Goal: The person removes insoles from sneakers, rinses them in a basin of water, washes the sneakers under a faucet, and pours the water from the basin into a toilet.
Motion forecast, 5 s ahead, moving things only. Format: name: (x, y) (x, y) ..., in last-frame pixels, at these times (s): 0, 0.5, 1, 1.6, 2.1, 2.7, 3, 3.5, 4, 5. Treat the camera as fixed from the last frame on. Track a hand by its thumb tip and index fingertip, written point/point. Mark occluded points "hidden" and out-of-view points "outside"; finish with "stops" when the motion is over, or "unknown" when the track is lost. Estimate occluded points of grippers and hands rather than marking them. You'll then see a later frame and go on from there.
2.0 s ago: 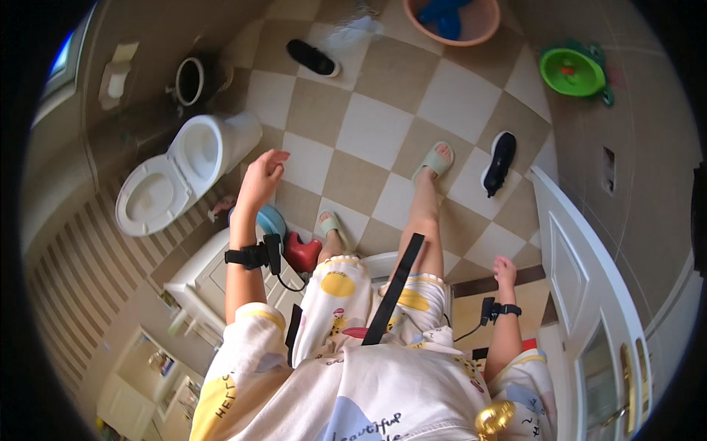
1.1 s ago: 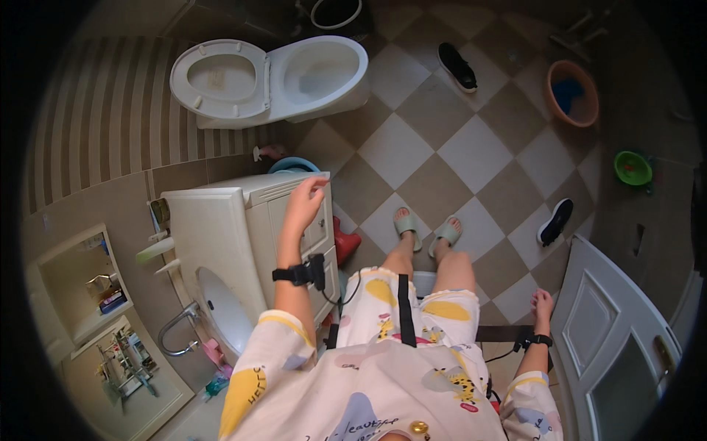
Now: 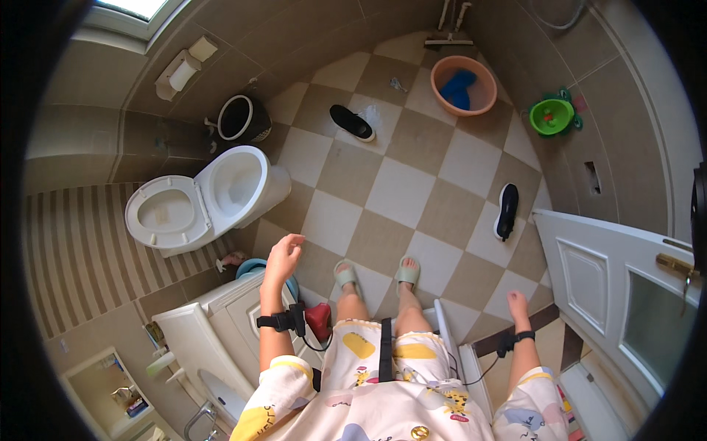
pair of blue and black insoles: (457, 89) (457, 89) (457, 89) (457, 89) (457, 89) (457, 89) (457, 89) (457, 89) (453, 91) (435, 85)
orange plastic basin: (464, 86) (464, 86) (464, 86) (464, 86) (464, 86) (464, 86) (464, 86) (464, 86) (456, 87) (440, 99)
small crumpled wrapper: (398, 84) (398, 84) (398, 84) (394, 90) (333, 77) hidden hidden hidden hidden hidden
left hand: (295, 249)/(298, 241) (325, 152)/(327, 149) (361, 105)/(363, 106) (387, 97)/(385, 97) (329, 97)/(329, 87) (253, 128)/(256, 123) (355, 144)/(353, 140) (372, 130)/(369, 124) (433, 106)/(430, 107) (406, 115)/(402, 112)
right hand: (506, 293)/(507, 293) (486, 203)/(487, 201) (483, 171)/(483, 171) (454, 149)/(454, 148) (443, 143)/(443, 142) (429, 144)/(428, 142) (457, 135)/(460, 128) (457, 114)/(458, 103) (450, 113)/(447, 99) (452, 96)/(455, 95)

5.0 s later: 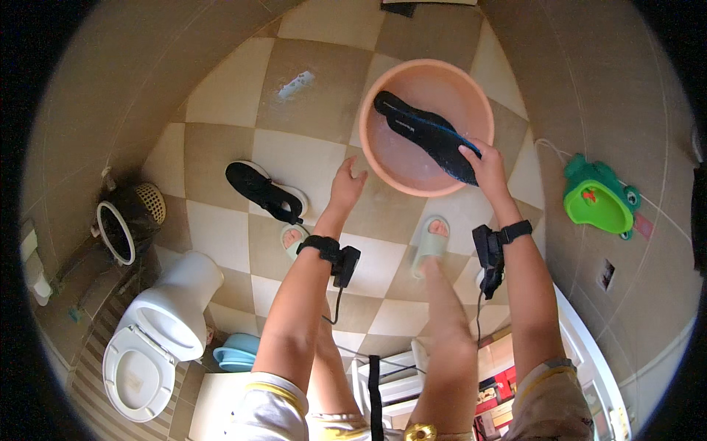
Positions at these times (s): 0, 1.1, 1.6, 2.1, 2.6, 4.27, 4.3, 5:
pair of blue and black insoles: (429, 135) (419, 138) (418, 148) (445, 139) (471, 136) (416, 127) (418, 128) (428, 120)
left hand: (363, 171)/(354, 158) (390, 132)/(384, 128) (410, 148)/(402, 143) (440, 176)/(445, 172) (465, 171)/(458, 156) (394, 134)/(388, 126) (395, 134)/(389, 126) (416, 121)/(406, 122)
right hand: (459, 148)/(461, 140) (433, 144)/(442, 136) (446, 137)/(436, 141) (463, 139)/(433, 136) (473, 135)/(446, 137) (437, 138)/(432, 138) (441, 139)/(434, 139) (445, 139)/(428, 135)

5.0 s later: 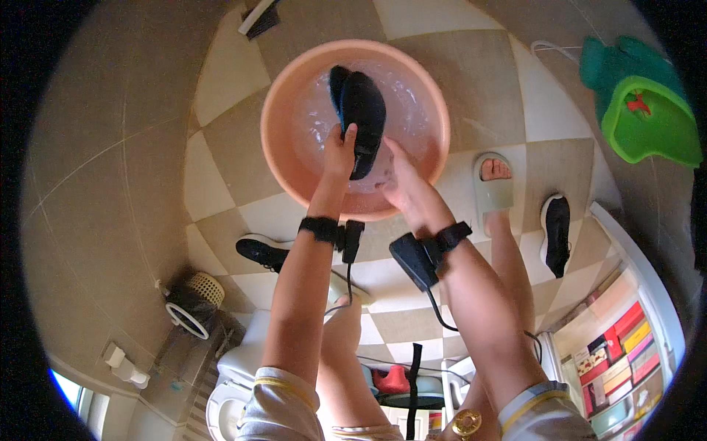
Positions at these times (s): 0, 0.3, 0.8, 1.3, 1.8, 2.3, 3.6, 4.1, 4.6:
pair of blue and black insoles: (359, 119) (327, 146) (284, 213) (225, 260) (199, 302) (232, 265) (471, 166) (553, 172) (565, 148)
left hand: (351, 126)/(349, 130) (307, 169)/(323, 175) (297, 247)/(272, 196) (227, 224)/(243, 205) (187, 245)/(231, 246) (227, 216)/(246, 224) (335, 200)/(331, 194) (298, 265)/(296, 263) (312, 277)/(297, 270)
right hand: (382, 132)/(368, 136) (380, 141)/(341, 148) (311, 229)/(318, 194) (267, 274)/(264, 242) (238, 218)/(258, 229) (266, 190)/(270, 227) (466, 191)/(478, 186) (564, 183)/(563, 190) (566, 175)/(569, 180)

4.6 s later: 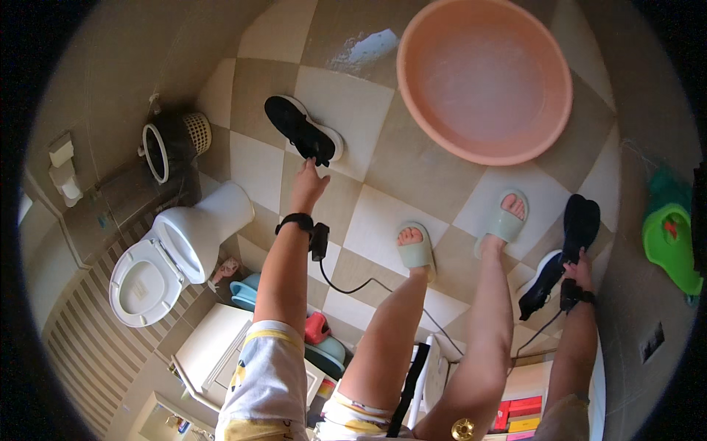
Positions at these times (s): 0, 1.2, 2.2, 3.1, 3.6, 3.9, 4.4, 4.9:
black sneaker with white sole: (304, 130) (480, 95) (467, 77) (475, 85) (510, 95) (506, 94) (479, 85) (476, 84)
pair of blue and black insoles: (580, 227) (539, 228) stops
left hand: (311, 180)/(300, 165) (461, 129)/(455, 122) (477, 123)/(479, 96) (463, 123)/(465, 96) (425, 150)/(416, 116) (423, 152)/(415, 118) (425, 150)/(415, 119) (417, 144)/(410, 116)
right hand: (568, 246)/(565, 252) (519, 113)/(498, 111) (484, 130)/(494, 100) (476, 126)/(503, 92) (517, 149)/(549, 107) (511, 148)/(543, 105) (477, 130)/(496, 87) (482, 131)/(497, 85)

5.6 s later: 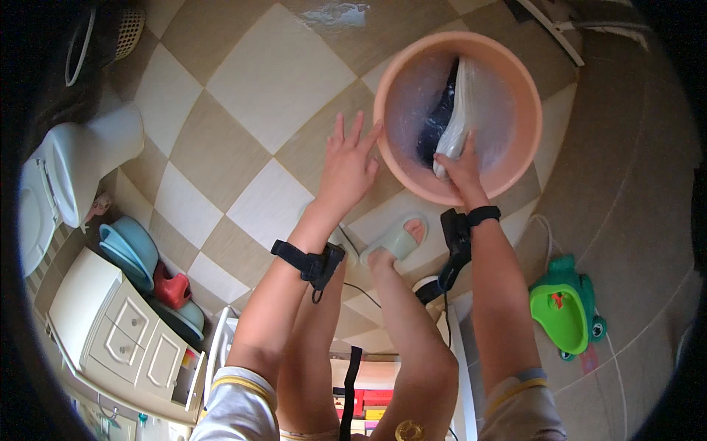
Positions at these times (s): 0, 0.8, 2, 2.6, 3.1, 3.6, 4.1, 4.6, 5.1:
black sneaker with white sole: (449, 117) (484, 132) (454, 113) (451, 122) (487, 153) (484, 109) (490, 82) (532, 82) (528, 85)
left hand: (374, 159)/(382, 123) (379, 183)/(388, 154) (384, 170)/(393, 151) (396, 152)/(391, 141) (445, 135)/(471, 159) (448, 126)/(456, 127) (503, 133)/(475, 61) (530, 184)/(555, 112) (521, 181)/(542, 109)
right hand: (438, 157)/(471, 132) (467, 180)/(506, 155) (427, 136)/(458, 125) (455, 164)/(450, 136) (501, 246)/(470, 185) (511, 200)/(498, 167) (477, 164)/(458, 142) (487, 175)/(440, 149) (477, 173)/(451, 162)

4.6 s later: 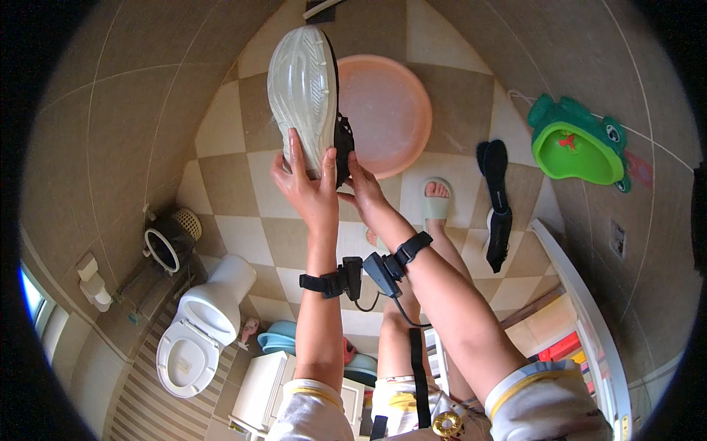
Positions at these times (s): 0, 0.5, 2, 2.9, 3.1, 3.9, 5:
black sneaker with white sole: (308, 105) (308, 109) (481, 145) (467, 156) stops
left hand: (334, 153)/(293, 134) (333, 155)/(293, 137) (331, 177)/(321, 170) (315, 272)/(316, 265) (299, 284)/(300, 276) (197, 279)/(195, 269) (194, 283)/(196, 276)
right hand: (354, 153)/(337, 162) (350, 157)/(340, 165) (488, 176)/(493, 172) (477, 148)/(475, 134) (474, 127)/(472, 112) unknown

